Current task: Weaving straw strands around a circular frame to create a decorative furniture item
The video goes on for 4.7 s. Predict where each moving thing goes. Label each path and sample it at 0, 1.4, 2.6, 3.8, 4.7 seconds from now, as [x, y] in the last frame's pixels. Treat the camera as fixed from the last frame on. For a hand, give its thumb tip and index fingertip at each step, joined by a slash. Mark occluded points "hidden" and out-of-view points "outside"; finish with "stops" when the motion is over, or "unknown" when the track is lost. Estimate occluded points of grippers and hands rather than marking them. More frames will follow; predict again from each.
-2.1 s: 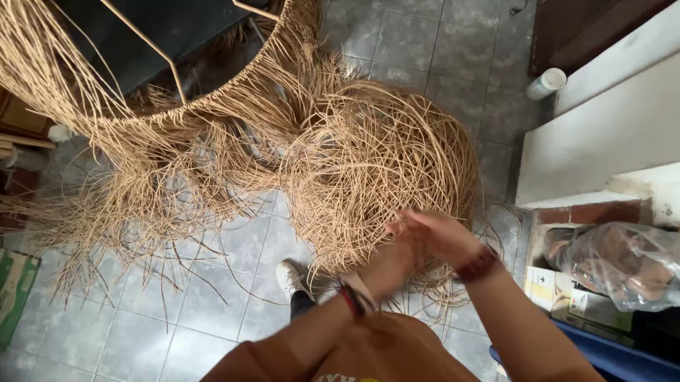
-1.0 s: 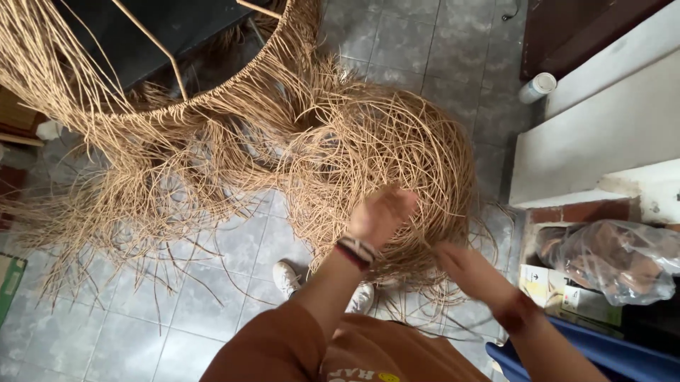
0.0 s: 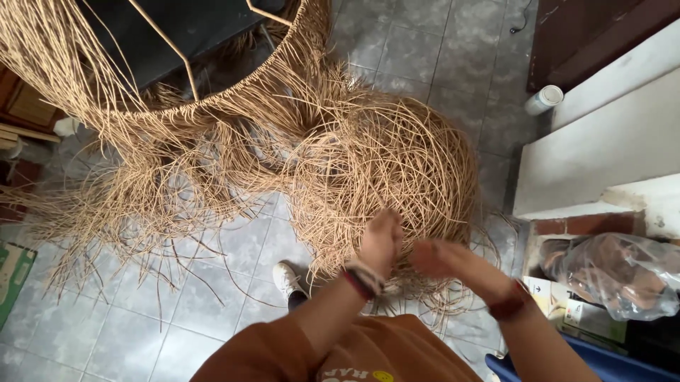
long tan straw strand: [406, 240] [432, 190] [328, 256] [219, 275] [171, 268]
left hand: [387, 213]/[401, 218] [411, 285]/[413, 290] [318, 244]/[339, 233] [124, 283]/[155, 304] [93, 283]/[103, 280]
right hand: [429, 249]/[410, 248] [433, 198]/[414, 202] [335, 260]/[336, 288] [271, 282]/[271, 282] [224, 278]/[224, 258]

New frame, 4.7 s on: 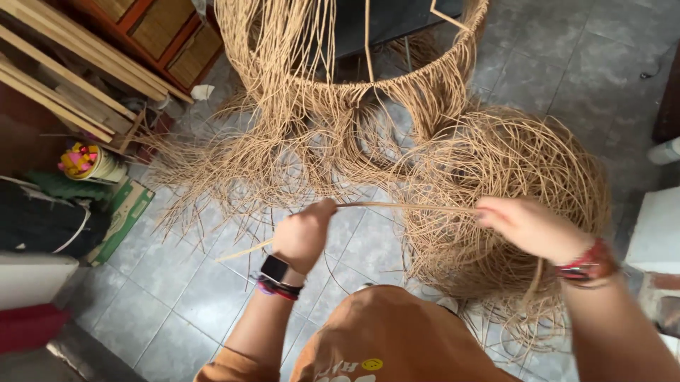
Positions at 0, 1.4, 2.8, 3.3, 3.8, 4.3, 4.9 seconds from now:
long tan straw strand: [414, 207] [391, 206] [383, 217] [397, 216] [388, 214] [365, 183] [372, 77]
left hand: [332, 207]/[336, 208] [365, 234]/[360, 239] [302, 233]/[308, 230] [319, 244]/[326, 243] [323, 232]/[324, 233] [317, 202]/[321, 199] [361, 83]/[357, 89]
right hand: [482, 222]/[469, 207] [404, 220]/[407, 198] [454, 215]/[454, 227] [460, 224]/[456, 219] [446, 221]/[440, 207] [412, 179]/[404, 171] [387, 70]/[375, 74]

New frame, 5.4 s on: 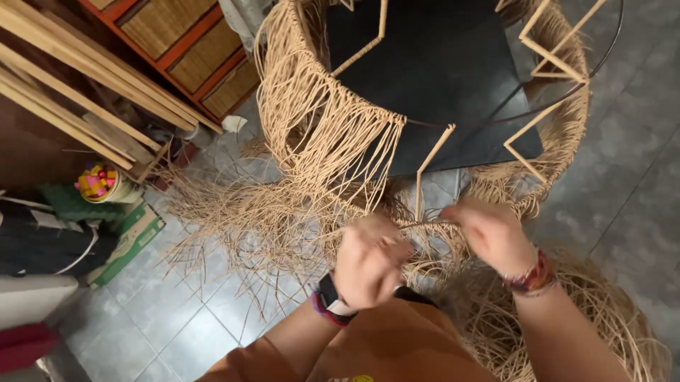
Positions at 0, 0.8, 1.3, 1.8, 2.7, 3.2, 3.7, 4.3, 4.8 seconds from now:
long tan straw strand: [423, 223] [426, 151] [437, 152] [427, 148] [424, 143] [428, 142] [422, 151] [417, 151] [417, 164]
left hand: [399, 253]/[410, 244] [427, 162]/[426, 167] [434, 147]/[433, 143] [428, 167]/[428, 158] [430, 159]/[425, 159] [427, 159]/[428, 158] [426, 177]/[428, 175] [431, 182]/[432, 186] [426, 209]/[421, 218]
right hand: [460, 215]/[445, 214] [436, 151]/[439, 120] [441, 165]/[443, 160] [436, 153]/[429, 155] [436, 151]/[433, 155] [439, 155]/[432, 154] [434, 156]/[427, 155] [429, 158]/[420, 156] [427, 161]/[418, 157]

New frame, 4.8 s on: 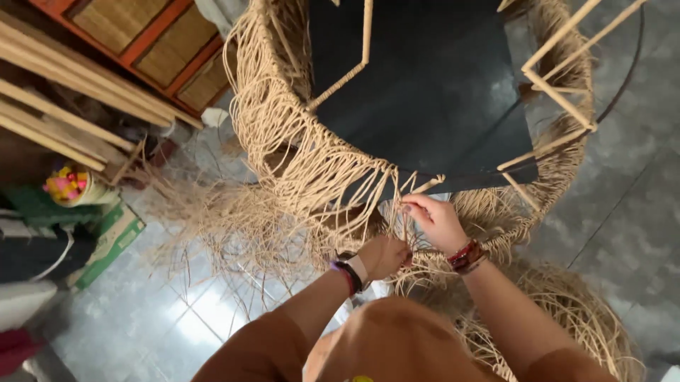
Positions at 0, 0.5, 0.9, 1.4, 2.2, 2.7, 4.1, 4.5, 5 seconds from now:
long tan straw strand: [401, 202] [399, 198] [400, 191] [400, 193] [399, 199] [398, 194] [400, 200] [399, 190] [405, 173]
left hand: [409, 248]/[403, 255] [403, 238]/[403, 244] [406, 208]/[408, 205] [402, 234]/[407, 232] [401, 261]/[398, 270] [402, 258]/[404, 256] [389, 243]/[385, 241] [395, 171]/[399, 170] [393, 130]/[396, 130]

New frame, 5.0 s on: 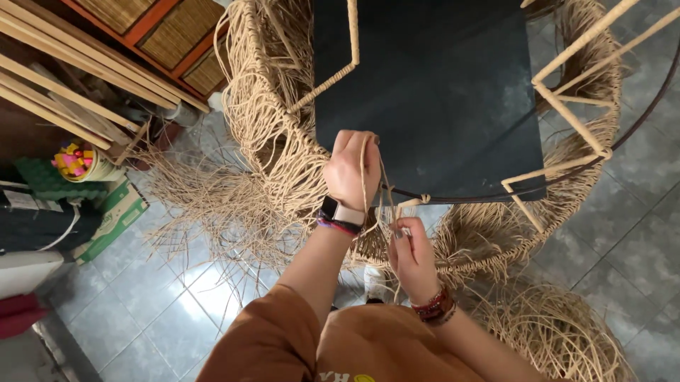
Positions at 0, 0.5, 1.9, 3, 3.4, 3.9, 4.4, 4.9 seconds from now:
long tan straw strand: [387, 191] [390, 190] [332, 206] hidden hidden hidden hidden hidden
left hand: [375, 143]/[379, 144] [377, 133]/[379, 134] [276, 241]/[281, 230] outside outside outside outside outside
right hand: [401, 231]/[391, 228] [406, 236]/[394, 231] [383, 203]/[383, 181] outside outside outside outside outside

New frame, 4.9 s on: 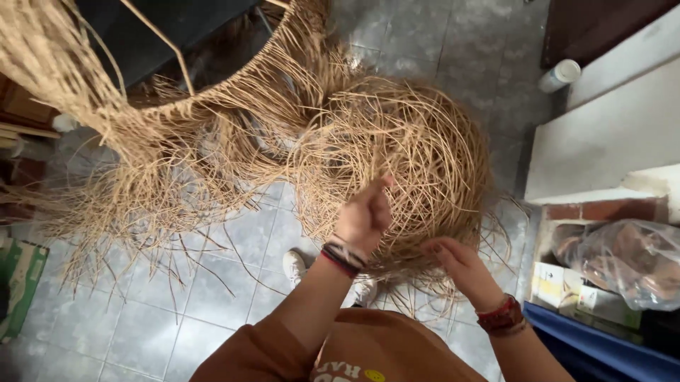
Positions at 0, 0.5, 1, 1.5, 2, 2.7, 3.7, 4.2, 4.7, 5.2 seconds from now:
long tan straw strand: [387, 186] [410, 234] [437, 218] [433, 218] [418, 229] [349, 174] [400, 213] [389, 231] [417, 274] [355, 290]
left hand: [374, 186]/[391, 185] [392, 191]/[407, 182] [421, 278]/[443, 272] [435, 260]/[444, 262] [404, 206]/[419, 221] [348, 178]/[365, 186] [380, 193]/[401, 187] [325, 189]/[354, 187] [376, 285]/[380, 285] [316, 308]/[322, 296]
right hand: [439, 245]/[426, 241] [421, 264]/[417, 276] [441, 222]/[441, 246] [440, 222]/[418, 217] [447, 242]/[425, 234] [450, 245]/[433, 254] [425, 237]/[408, 228] [449, 260]/[441, 259] [454, 286]/[442, 276] [380, 296]/[378, 289]

